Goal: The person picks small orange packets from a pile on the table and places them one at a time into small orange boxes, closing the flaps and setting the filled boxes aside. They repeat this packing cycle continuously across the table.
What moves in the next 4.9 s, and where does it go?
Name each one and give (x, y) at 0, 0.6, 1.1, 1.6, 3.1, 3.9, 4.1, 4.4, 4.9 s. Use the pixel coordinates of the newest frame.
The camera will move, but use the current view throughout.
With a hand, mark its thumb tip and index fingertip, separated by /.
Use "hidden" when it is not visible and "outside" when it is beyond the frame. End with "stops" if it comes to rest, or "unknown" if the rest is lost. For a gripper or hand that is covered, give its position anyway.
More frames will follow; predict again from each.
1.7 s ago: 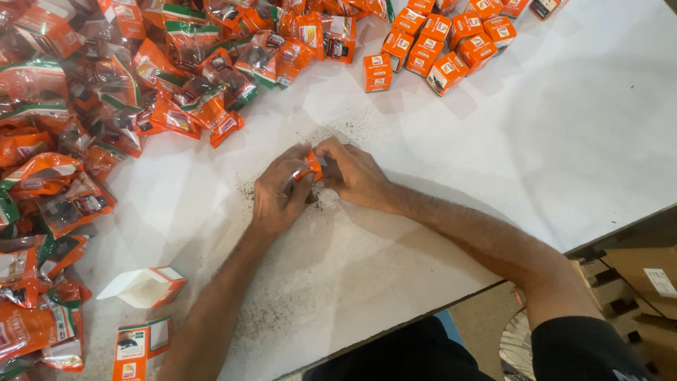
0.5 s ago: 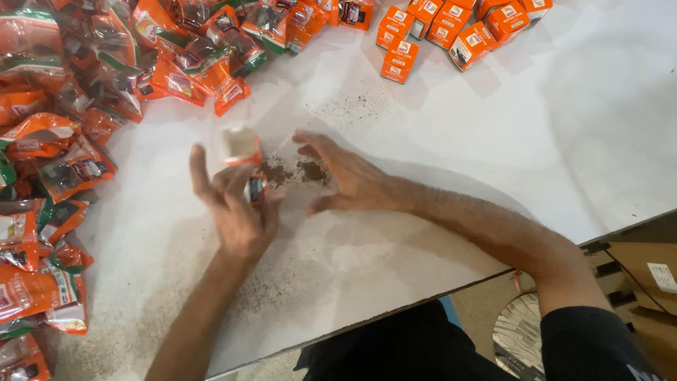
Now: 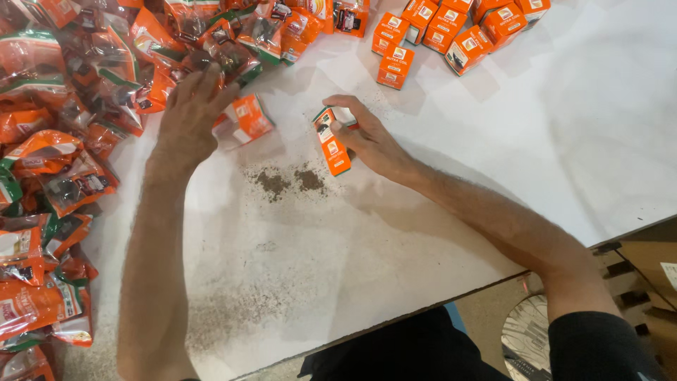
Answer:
small orange box: (333, 138) (337, 133) (326, 143) (324, 158) (319, 156) (317, 154) (315, 157) stops
orange and clear plastic packet: hidden (198, 122) (256, 170) (326, 161) hidden hidden hidden hidden hidden
left hand: (208, 117)/(234, 76) (210, 129)/(189, 102) (266, 175)/(231, 172) (323, 175)/(315, 145) (318, 161)/(315, 139) (316, 180)/(318, 166) (307, 176)/(306, 159) (306, 179)/(303, 165) (314, 178)/(311, 168)
right hand: (335, 126)/(327, 104) (336, 163)/(318, 118) (327, 177)/(335, 136) (324, 179)/(335, 147) (330, 176)/(327, 149) (328, 175)/(326, 159) stops

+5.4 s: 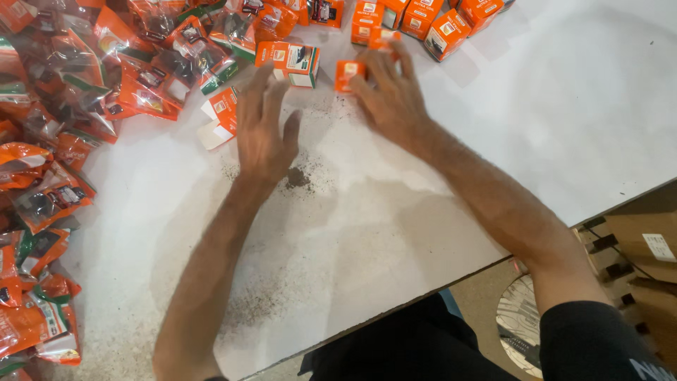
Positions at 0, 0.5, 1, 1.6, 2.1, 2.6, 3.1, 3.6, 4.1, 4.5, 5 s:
small orange box: (350, 76) (424, 42) stops
small orange box: (290, 62) (330, 101) (315, 127) (326, 148) (305, 147) (306, 144) (300, 145) (296, 147) (302, 155) stops
orange and clear plastic packet: (235, 32) (235, 32) (222, 32) (305, 158) (301, 148) (307, 147) (303, 151) (293, 144) hidden hidden hidden
left hand: (290, 113)/(286, 82) (289, 120)/(270, 85) (236, 87)/(217, 41) (314, 163)/(296, 155) (312, 168)/(307, 151) (316, 155)/(309, 145) (304, 141)/(273, 112) (292, 157)/(289, 138) (295, 156)/(303, 138) (306, 166)/(300, 149) (297, 170)/(288, 150)
right hand: (357, 95)/(354, 83) (342, 127)/(337, 81) (325, 150)/(320, 111) (321, 167)/(312, 137) (314, 176)/(308, 139) (321, 171)/(311, 137) (317, 178)/(309, 135) (319, 174)/(302, 142) (319, 172)/(316, 144) (319, 171)/(317, 137) (319, 163)/(304, 132)

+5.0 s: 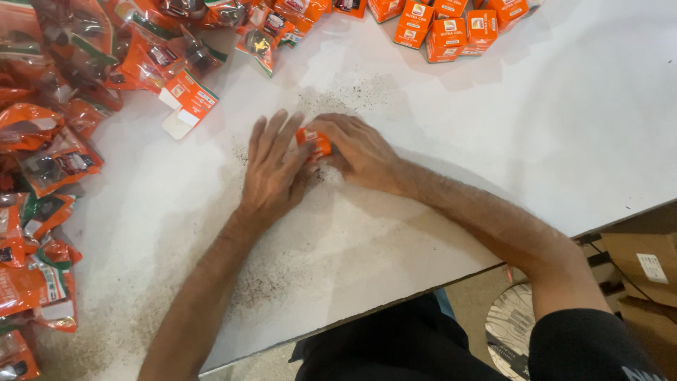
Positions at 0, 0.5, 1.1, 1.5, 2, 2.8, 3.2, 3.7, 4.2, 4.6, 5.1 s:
small orange box: (187, 104) (320, 131) (324, 129) (323, 139) (312, 135) (315, 136) (316, 136) (329, 110) (363, 42) stops
small orange box: (313, 143) (404, 41) stops
small orange box: hidden hidden hidden hidden hidden hidden hidden hidden outside (343, 110) (338, 97)
orange and clear plastic packet: (262, 38) (262, 38) (255, 102) (318, 138) (310, 135) (312, 135) hidden hidden hidden hidden hidden
orange and clear plastic packet: hidden hidden (297, 27) (297, 27) (297, 27) (297, 27) (297, 27) (297, 27) (297, 27) (297, 27) (296, 65)
left hand: (306, 159)/(299, 137) (288, 140)/(297, 112) (268, 108)/(256, 90) (314, 145)/(313, 131) (299, 132)/(283, 109) (306, 131)/(309, 118) (315, 150)/(310, 133) (305, 156)/(305, 130) outside (306, 139)/(323, 88) (301, 80)/(293, 65)
right hand: (328, 154)/(317, 120) (318, 142)/(317, 100) (324, 159)/(326, 114) (322, 160)/(317, 119) (316, 164)/(314, 117) (317, 161)/(323, 132) (321, 156)/(332, 122) (342, 128)/(336, 103) (340, 123)/(344, 79) (334, 142)/(340, 90) (347, 128)/(356, 66)

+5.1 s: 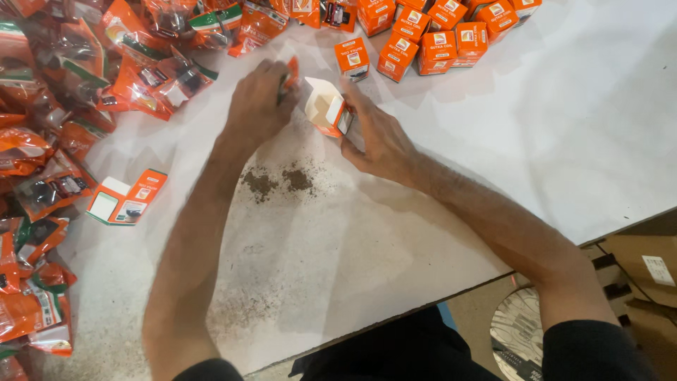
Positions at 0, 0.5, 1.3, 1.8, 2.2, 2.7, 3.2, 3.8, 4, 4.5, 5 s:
small orange box: (330, 110) (323, 133) (311, 139) (309, 140) (306, 138) (304, 133) (311, 136) (314, 133) (324, 89) (373, 67) (373, 67)
small orange box: (127, 199) (127, 199) (127, 199) (127, 199) (127, 199) (127, 199) (127, 199) (127, 199) (127, 199) (297, 133) (287, 154)
orange and clear plastic packet: (289, 78) (270, 169) (315, 143) (305, 142) (292, 125) hidden hidden hidden hidden hidden hidden
orange and clear plastic packet: (186, 80) (186, 80) (186, 80) (186, 80) (186, 80) (186, 80) (186, 80) (186, 80) (186, 80) (186, 80) (218, 84)
left hand: (295, 92)/(286, 78) (268, 183)/(271, 167) (306, 148)/(310, 131) (300, 135)/(297, 132) (290, 132)/(299, 119) (289, 111)/(289, 111) (313, 140)/(308, 120) (308, 147)/(310, 135) (236, 130)/(211, 103) (304, 158)/(307, 121) (228, 87)/(218, 50)
right hand: (341, 140)/(347, 80) (330, 157)/(335, 127) (320, 172)/(320, 120) (319, 166)/(317, 110) (318, 155)/(298, 123) (314, 149)/(303, 125) (312, 142)/(312, 94) (318, 142)/(308, 106) (333, 107)/(329, 63) (303, 134)/(302, 92) (292, 163)/(287, 126)

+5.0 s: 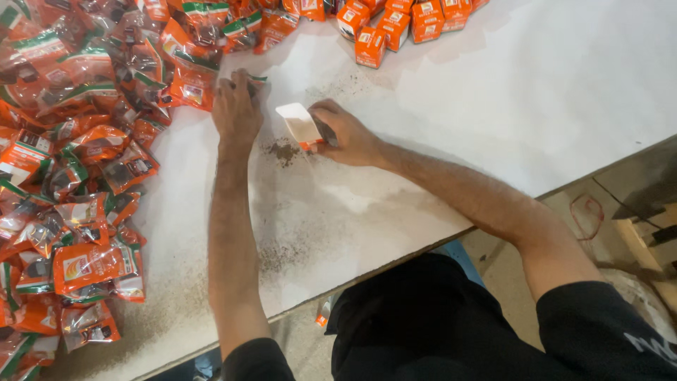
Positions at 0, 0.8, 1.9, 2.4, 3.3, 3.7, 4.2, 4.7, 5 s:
small orange box: (304, 127) (310, 125) (308, 129) (311, 130) (346, 58) stops
orange and clear plastic packet: (248, 87) (309, 130) hidden hidden hidden hidden hidden hidden hidden
orange and clear plastic packet: (191, 89) (191, 89) (191, 89) (191, 89) (191, 89) (191, 89) (235, 104) (257, 143) (283, 152)
left hand: (256, 90)/(246, 59) (312, 138)/(300, 123) (303, 121)/(303, 120) (310, 135)/(308, 122) (207, 241)/(174, 240) (260, 110)/(307, 119) (244, 111)/(228, 92) (281, 153)/(255, 160) (296, 162)/(273, 166)
right hand: (314, 148)/(307, 116) (317, 151)/(311, 122) (322, 148)/(314, 126) (320, 143)/(323, 112) (324, 111)/(317, 75) (309, 151)/(298, 108) (320, 144)/(309, 98) (321, 156)/(294, 131) (318, 157)/(310, 115)

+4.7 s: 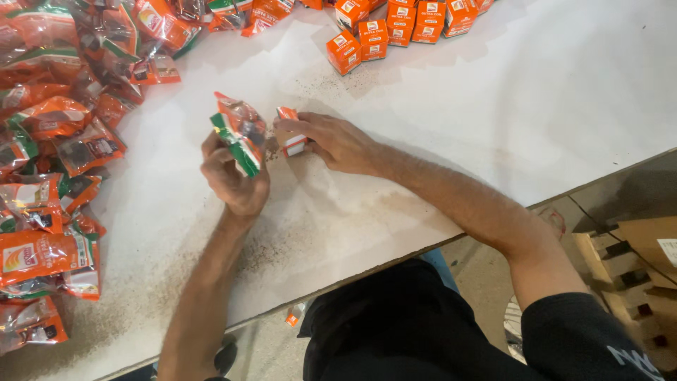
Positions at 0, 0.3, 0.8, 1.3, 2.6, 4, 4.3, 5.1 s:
small orange box: (290, 131) (300, 127) (292, 132) (287, 127) (286, 130) (295, 135) (341, 65) (359, 60)
small orange box: hidden hidden hidden hidden hidden (169, 124) (169, 124) (320, 87)
orange and clear plastic packet: (240, 132) (268, 144) (287, 135) (286, 127) (281, 126) hidden hidden hidden
left hand: (265, 145)/(238, 150) (281, 156)/(257, 158) (292, 152)/(285, 127) (293, 133)/(271, 111) (283, 124)/(282, 110) (294, 165)/(301, 130) (226, 140)/(194, 93) (292, 18)/outside
right hand: (307, 151)/(281, 123) (304, 153)/(298, 108) (299, 159)/(293, 83) (306, 154)/(292, 82) (314, 152)/(298, 119) (299, 157)/(285, 105) (338, 83)/(339, 41) (310, 113)/(328, 66)

